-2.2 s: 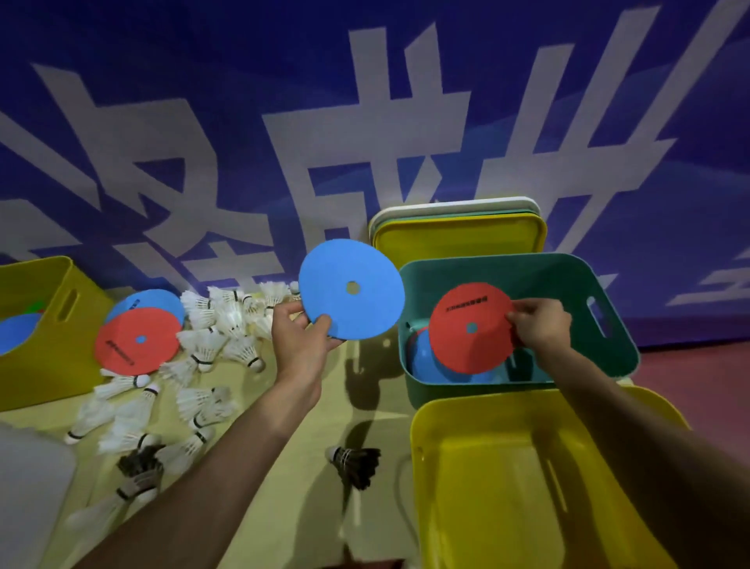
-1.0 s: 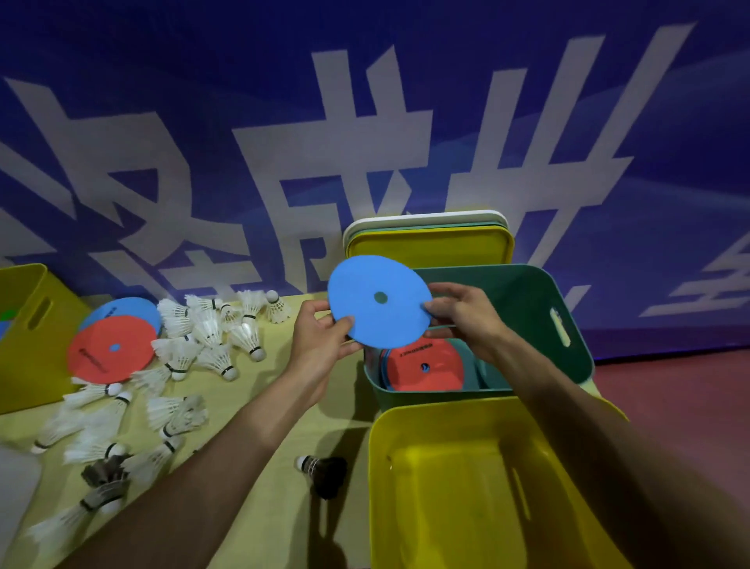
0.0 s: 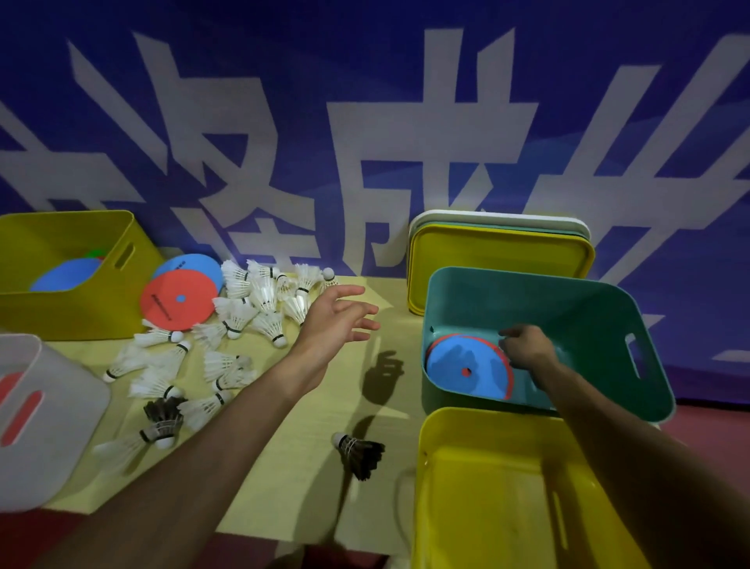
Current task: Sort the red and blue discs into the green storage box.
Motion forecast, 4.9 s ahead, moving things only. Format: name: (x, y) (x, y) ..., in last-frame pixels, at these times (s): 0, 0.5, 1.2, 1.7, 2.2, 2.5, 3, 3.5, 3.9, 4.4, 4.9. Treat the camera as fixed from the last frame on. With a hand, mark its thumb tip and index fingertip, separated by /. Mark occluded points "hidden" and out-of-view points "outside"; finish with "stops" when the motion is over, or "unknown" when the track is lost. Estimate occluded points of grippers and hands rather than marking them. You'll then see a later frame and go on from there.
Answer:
red flat disc: (179, 299) (179, 299) (179, 299) (182, 300) (151, 313) (136, 315) (131, 288) (245, 269) (361, 266) (395, 280) (438, 290)
blue flat disc: (190, 265) (190, 265) (190, 265) (190, 265) (190, 265) (182, 280) (144, 230) (264, 231) (462, 296) (475, 354) (512, 378)
left hand: (371, 306)/(365, 289) (283, 299)/(288, 291) (139, 306)/(147, 301) (161, 310)/(148, 308) (132, 311)/(128, 306) (119, 316)/(111, 308) (112, 297)/(110, 282) (219, 271)/(220, 261) (348, 280)/(340, 270) (375, 289)/(371, 277) (414, 298)/(411, 281)
right hand: (504, 344)/(500, 336) (379, 263)/(375, 255) (205, 289)/(203, 285) (205, 288)/(210, 286) (205, 289)/(207, 289) (202, 285)/(214, 283) (190, 233)/(194, 225) (342, 236)/(341, 226) (516, 281)/(521, 266) (491, 330)/(487, 322) (482, 293)/(470, 309)

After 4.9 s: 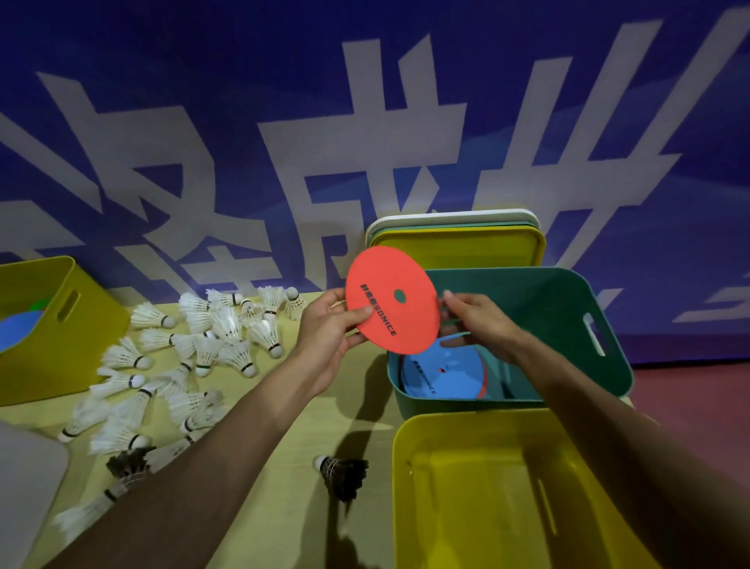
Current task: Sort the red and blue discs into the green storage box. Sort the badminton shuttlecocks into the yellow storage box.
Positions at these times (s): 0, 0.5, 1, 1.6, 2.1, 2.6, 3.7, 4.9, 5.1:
red flat disc: (395, 299) (455, 312) (443, 360) stops
black shuttlecock: (341, 474) (341, 474) (341, 474) (341, 474) (341, 474) (341, 474) (266, 416) (456, 523) (456, 523)
white shuttlecock: (206, 467) (206, 467) (206, 467) (206, 467) (206, 467) (206, 467) (225, 427) (413, 431) (441, 441)
left hand: (371, 310)/(367, 294) (390, 313)/(389, 296) (344, 333)/(353, 318) (382, 323)/(387, 303) (331, 328)/(333, 309) (200, 397)/(208, 385) (221, 434)/(226, 435) (426, 453)/(411, 432) (465, 466)/(426, 427)
right hand: (441, 295)/(432, 313) (495, 316)/(499, 307) (470, 344)/(466, 333) (468, 329)/(459, 322) (388, 287)/(377, 275) (293, 407)/(307, 393) (245, 411)/(269, 400) (461, 468)/(458, 469) (469, 428)/(449, 450)

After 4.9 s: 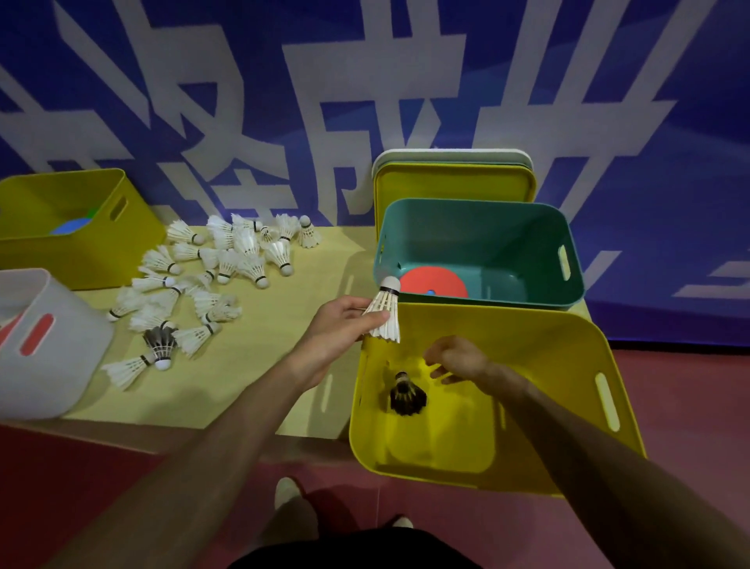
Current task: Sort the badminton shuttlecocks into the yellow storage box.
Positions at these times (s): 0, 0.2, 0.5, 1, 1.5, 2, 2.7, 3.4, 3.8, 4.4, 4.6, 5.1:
white shuttlecock: (384, 310) (408, 324) (439, 372) (490, 449) stops
white shuttlecock: (127, 371) (127, 371) (127, 371) (127, 371) (127, 371) (134, 363) (112, 346) (246, 279) (389, 332) (411, 382) stops
white shuttlecock: (195, 338) (195, 338) (195, 338) (195, 338) (197, 341) (199, 343) (205, 341) (336, 285) (450, 354) (461, 420) stops
left hand: (387, 313)/(380, 304) (418, 327)/(394, 305) (436, 330)/(417, 313) (346, 298)/(350, 286) (165, 309)/(171, 301) (131, 370)/(131, 357) (123, 347)/(110, 343) (253, 280)/(250, 271) (398, 340)/(388, 320) (378, 308)/(381, 291) (311, 293)/(314, 276) (161, 312)/(164, 302)
right hand: (424, 353)/(423, 359) (428, 306)/(412, 329) (436, 330)/(436, 339) (411, 291)/(410, 310) (218, 289)/(225, 296) (173, 324)/(184, 336) (181, 333)/(180, 335) (314, 268)/(318, 275) (440, 343)/(443, 346) (434, 308)/(433, 312) (361, 285)/(361, 289) (223, 297)/(227, 298)

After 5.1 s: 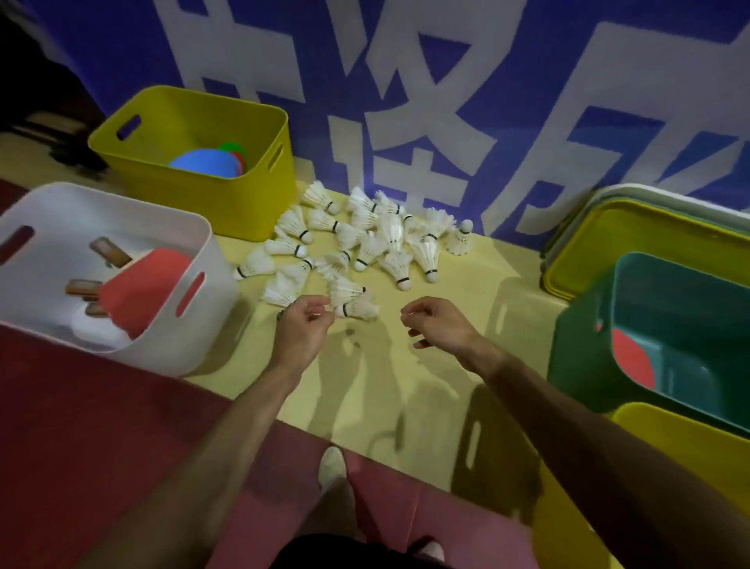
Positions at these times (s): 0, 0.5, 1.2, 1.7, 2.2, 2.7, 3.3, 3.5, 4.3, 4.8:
black shuttlecock: (288, 327) (288, 325) (313, 339) (404, 318) (647, 442) (629, 525) stops
white shuttlecock: (359, 307) (337, 301) (370, 329) (460, 326) (695, 471) hidden hidden hidden hidden hidden
white shuttlecock: (280, 293) (280, 293) (280, 293) (280, 293) (280, 293) (280, 293) (280, 293) (280, 293) (285, 302) (307, 325)
white shuttlecock: (346, 290) (346, 290) (346, 290) (346, 290) (346, 290) (346, 290) (346, 290) (346, 290) (339, 296) (357, 338)
left hand: (330, 313)/(332, 302) (302, 327)/(275, 318) (315, 338)/(304, 331) (415, 321)/(406, 310) (701, 489)/(657, 417) (706, 490)/(704, 443) (418, 333)/(428, 315) (344, 306)/(352, 293) (272, 311)/(288, 289) (310, 338)/(304, 315)
right hand: (404, 317)/(401, 316) (343, 302)/(335, 290) (360, 333)/(374, 321) (452, 329)/(456, 314) (728, 486)/(710, 481) (747, 479)/(734, 473) (463, 323)/(458, 320) (399, 305)/(399, 302) (334, 311)/(339, 286) (346, 347)/(352, 323)

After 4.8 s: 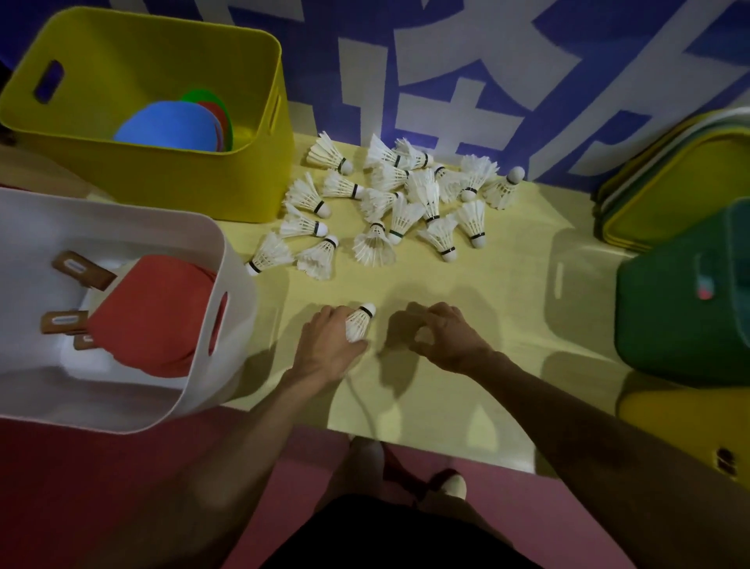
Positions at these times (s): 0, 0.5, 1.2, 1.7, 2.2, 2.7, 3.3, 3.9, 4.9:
white shuttlecock: (359, 321) (492, 334) outside outside hidden hidden hidden hidden hidden
white shuttlecock: (422, 332) (549, 305) outside (727, 421) stops
white shuttlecock: (319, 257) (319, 257) (319, 257) (319, 257) (319, 257) (319, 257) (330, 261) (364, 317) outside
white shuttlecock: (374, 244) (374, 244) (374, 244) (374, 244) (374, 244) (374, 244) (378, 261) (445, 318) outside
left hand: (370, 340)/(353, 311) (511, 361)/(488, 324) outside outside (600, 334)/(612, 318) (338, 257)/(339, 243) (333, 265)/(337, 267) (370, 333)/(363, 311) outside
right hand: (412, 344)/(410, 313) (568, 334)/(579, 280) outside outside (635, 332)/(620, 314) (408, 265)/(410, 252) (363, 255)/(374, 253) (443, 340)/(457, 308) outside

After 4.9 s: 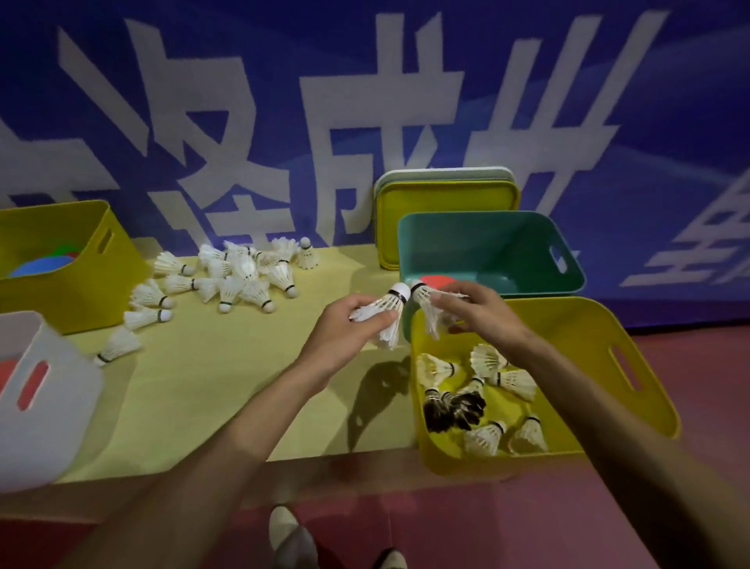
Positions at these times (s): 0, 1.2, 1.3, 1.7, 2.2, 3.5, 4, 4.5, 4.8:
white shuttlecock: (118, 345) (118, 345) (118, 345) (118, 345) (116, 347) (304, 286) (465, 316) hidden hidden
white shuttlecock: (258, 294) (258, 294) (258, 294) (258, 294) (256, 295) (345, 267) (519, 311) hidden hidden
left hand: (393, 310)/(386, 300) (272, 299)/(278, 292) (241, 298)/(249, 292) (162, 312)/(167, 303) (157, 326)/(126, 316) (315, 279)/(306, 274) (485, 322)/(461, 304) (437, 300)/(434, 280) (309, 267)/(315, 254)
right hand: (431, 296)/(431, 297) (303, 289)/(306, 286) (278, 289)/(282, 286) (236, 292)/(246, 286) (245, 308)/(250, 284) (328, 266)/(361, 227) (504, 314)/(534, 280) (474, 304)/(488, 281) (356, 263)/(364, 251)

